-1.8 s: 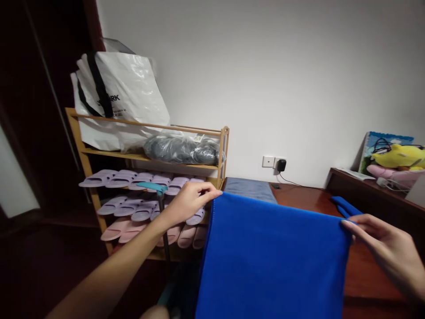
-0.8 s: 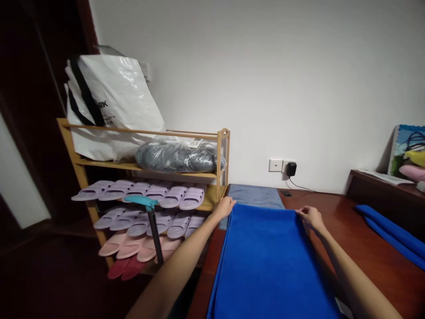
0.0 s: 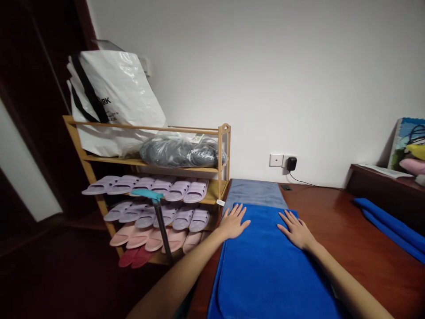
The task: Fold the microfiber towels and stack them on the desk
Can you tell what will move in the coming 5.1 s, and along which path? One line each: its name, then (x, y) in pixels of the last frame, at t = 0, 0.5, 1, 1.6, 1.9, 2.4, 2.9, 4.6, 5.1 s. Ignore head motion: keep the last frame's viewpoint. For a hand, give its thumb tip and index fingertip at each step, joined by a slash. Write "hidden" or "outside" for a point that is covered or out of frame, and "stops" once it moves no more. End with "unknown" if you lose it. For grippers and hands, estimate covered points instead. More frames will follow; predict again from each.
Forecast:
blue microfiber towel: (266, 260) (267, 272) (270, 288) (273, 305) (272, 297) (272, 298) (263, 298) (328, 283) (273, 261)
gray-blue microfiber towel: (256, 194) (256, 194) (256, 213) (258, 232) stops

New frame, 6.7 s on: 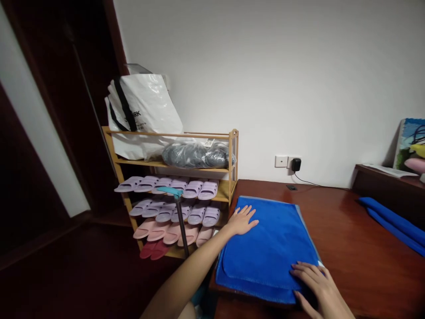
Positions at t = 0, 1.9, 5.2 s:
blue microfiber towel: (267, 244) (266, 234) (267, 196)
blue microfiber towel: (395, 224) (395, 224) (338, 271)
right hand: (296, 291)/(290, 273) (306, 269)/(299, 245) (345, 301)/(341, 275)

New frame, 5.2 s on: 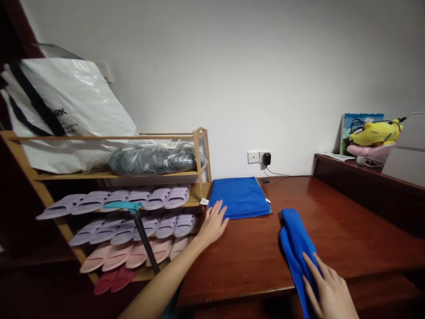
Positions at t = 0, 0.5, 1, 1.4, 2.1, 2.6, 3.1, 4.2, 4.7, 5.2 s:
blue microfiber towel: (300, 253) (270, 253) (253, 218) (250, 228) (260, 245) (253, 231) hidden (280, 240) (278, 250) (286, 256)
left hand: (227, 218)/(228, 207) (262, 256)/(263, 234) (242, 211)/(244, 194) (251, 222)/(252, 206) (249, 234)/(244, 217) unknown

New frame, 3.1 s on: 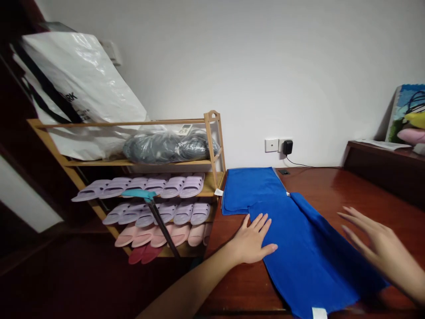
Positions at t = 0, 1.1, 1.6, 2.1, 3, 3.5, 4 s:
blue microfiber towel: hidden (310, 251) (313, 264) (324, 274) (317, 263) (322, 267) (320, 259)
right hand: (343, 236)/(335, 218) (327, 242)/(320, 221) (338, 270)/(329, 241) (251, 301)/(251, 279) (281, 243)/(286, 249) (370, 237)/(372, 242) (380, 223)/(377, 221)

